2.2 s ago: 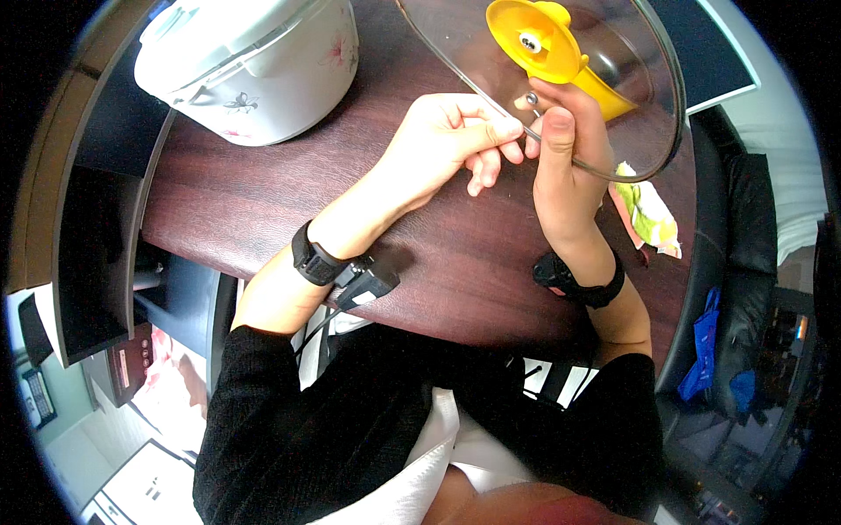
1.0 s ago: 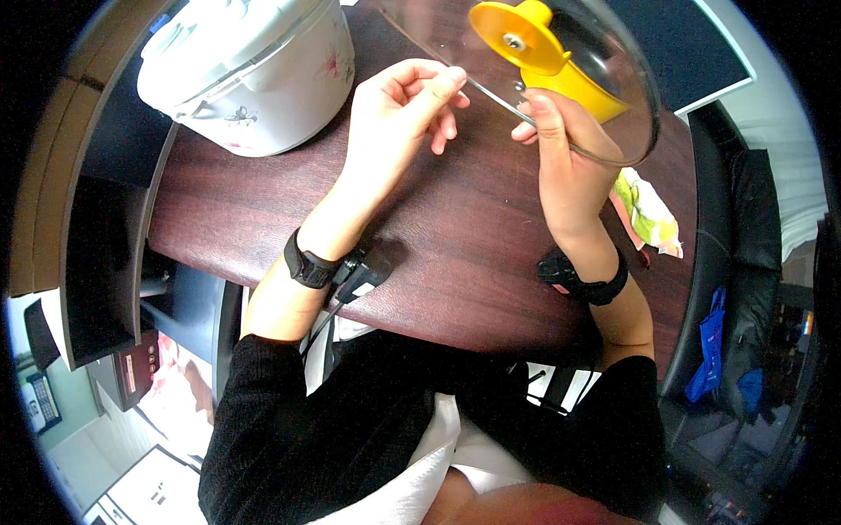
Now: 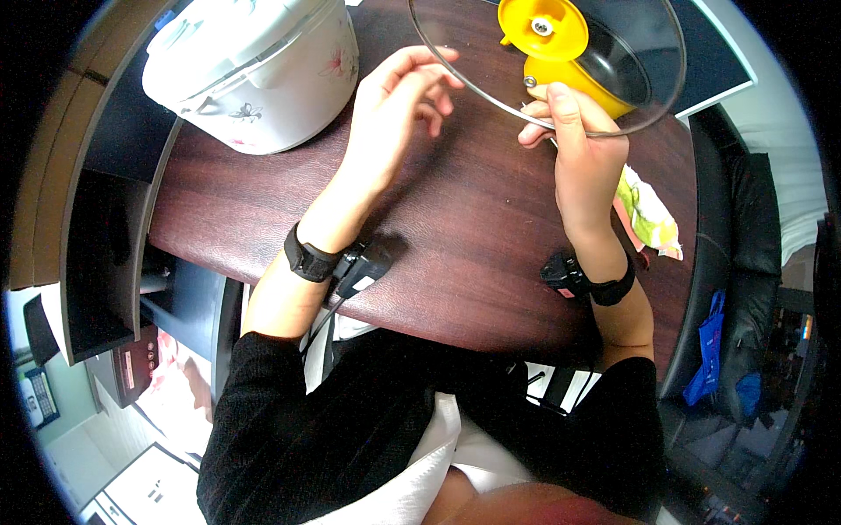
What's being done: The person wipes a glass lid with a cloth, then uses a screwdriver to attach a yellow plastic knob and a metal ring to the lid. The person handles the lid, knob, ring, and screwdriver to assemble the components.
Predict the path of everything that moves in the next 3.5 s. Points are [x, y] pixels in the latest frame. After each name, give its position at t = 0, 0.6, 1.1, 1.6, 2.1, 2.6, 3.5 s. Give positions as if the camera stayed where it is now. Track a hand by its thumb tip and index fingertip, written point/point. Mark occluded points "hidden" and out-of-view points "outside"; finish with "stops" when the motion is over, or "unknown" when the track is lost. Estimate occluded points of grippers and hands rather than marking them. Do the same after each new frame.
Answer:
glass lid with yellow knob: [545, 39] [459, 71] [435, 85] [447, 87] [466, 94] [468, 100] [470, 106]
left hand: [431, 64]/[450, 57] [349, 21]/[459, 24] [357, 60]/[450, 19] [398, 56]/[458, 26] [435, 69]/[484, 59] [432, 66]/[487, 68] [433, 60]/[490, 72]
right hand: [550, 87]/[529, 91] [511, 103]/[487, 131] [458, 174]/[469, 146] [446, 181]/[439, 163] [443, 179]/[448, 169] [454, 173]/[455, 165] [443, 180]/[447, 171]

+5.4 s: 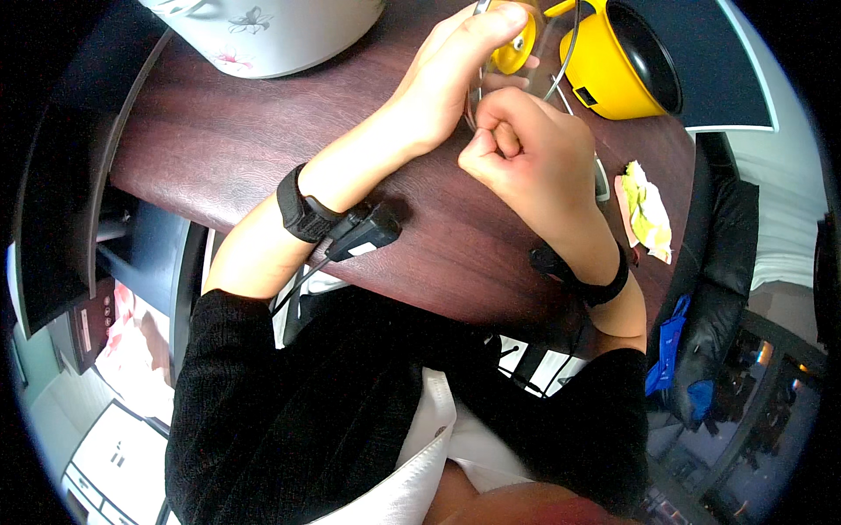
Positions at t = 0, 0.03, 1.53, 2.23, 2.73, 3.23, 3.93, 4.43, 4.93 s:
glass lid with yellow knob: [522, 52] [522, 52] [527, 65] [525, 64] [526, 67] [530, 73] [529, 73] [526, 66] [515, 51]
screwdriver with grey handle: [591, 150] [591, 150] [564, 201] [552, 193] [548, 194] [547, 195] [554, 202] [564, 217] [551, 176]
left hand: [495, 8]/[527, 12] [496, 8]/[528, 13] [489, 8]/[555, 14] outside/[548, 15] [477, 17]/[555, 20] [477, 18]/[558, 25] [482, 17]/[561, 25] [475, 7]/[555, 17] [501, 6]/[530, 1]
right hand: [475, 134]/[488, 124] [478, 134]/[492, 123] [576, 233]/[590, 205] [564, 221]/[564, 200] [561, 221]/[555, 204] [562, 223]/[557, 207] [569, 229]/[564, 212] [579, 236]/[578, 225] [549, 184]/[557, 159]

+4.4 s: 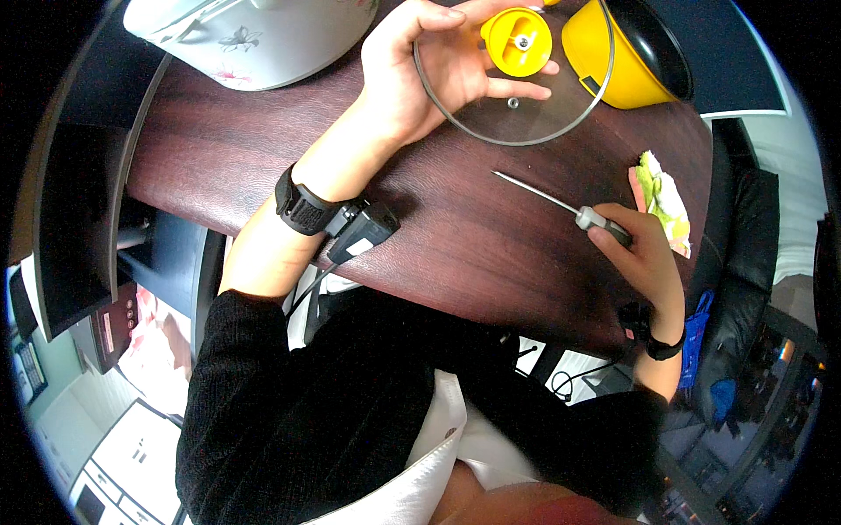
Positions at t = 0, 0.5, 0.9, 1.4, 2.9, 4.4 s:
glass lid with yellow knob: [514, 55] [500, 41] [478, 22] [469, 20] [476, 29] [476, 24]
screwdriver with grey handle: [574, 211] [556, 168] [561, 150] stops
left hand: [447, 0]/[541, 2] outside outside outside [442, 13]/outside [442, 13]/outside
right hand: [591, 230]/[591, 219] [557, 177]/[563, 150] [459, 135]/[467, 108] [454, 121]/[464, 116] [455, 119]/[466, 107] [450, 124]/[464, 119]

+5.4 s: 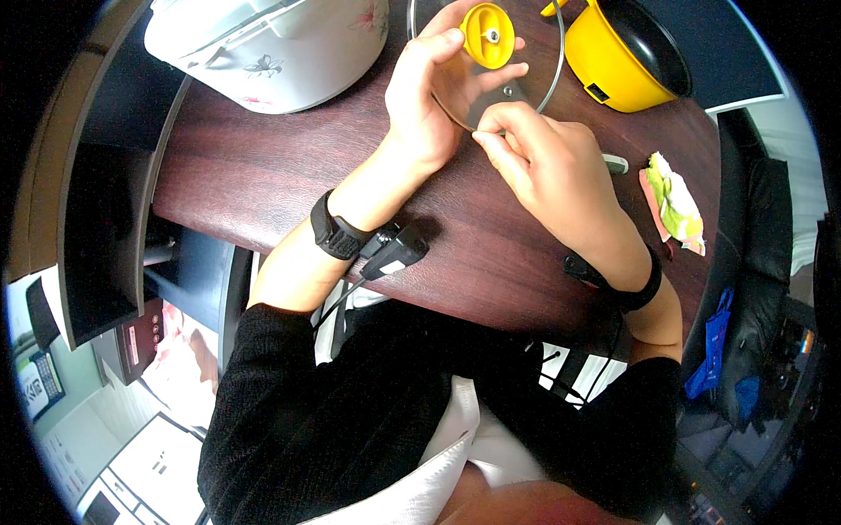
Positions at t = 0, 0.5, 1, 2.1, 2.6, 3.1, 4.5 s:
glass lid with yellow knob: [486, 47] [487, 49] [502, 56] [509, 66] [506, 62] stops
left hand: [443, 26]/outside [452, 13]/outside [447, 9]/[512, 0] [440, 15]/[524, 23] [440, 11]/[519, 18] [454, 26]/[506, 12] [493, 36]/[514, 7]
right hand: [480, 140]/[494, 133] [473, 140]/[486, 133] [493, 146]/[496, 130] [478, 160]/[484, 139] [461, 141]/[460, 107] [455, 130]/[471, 121] [470, 142]/[486, 133]

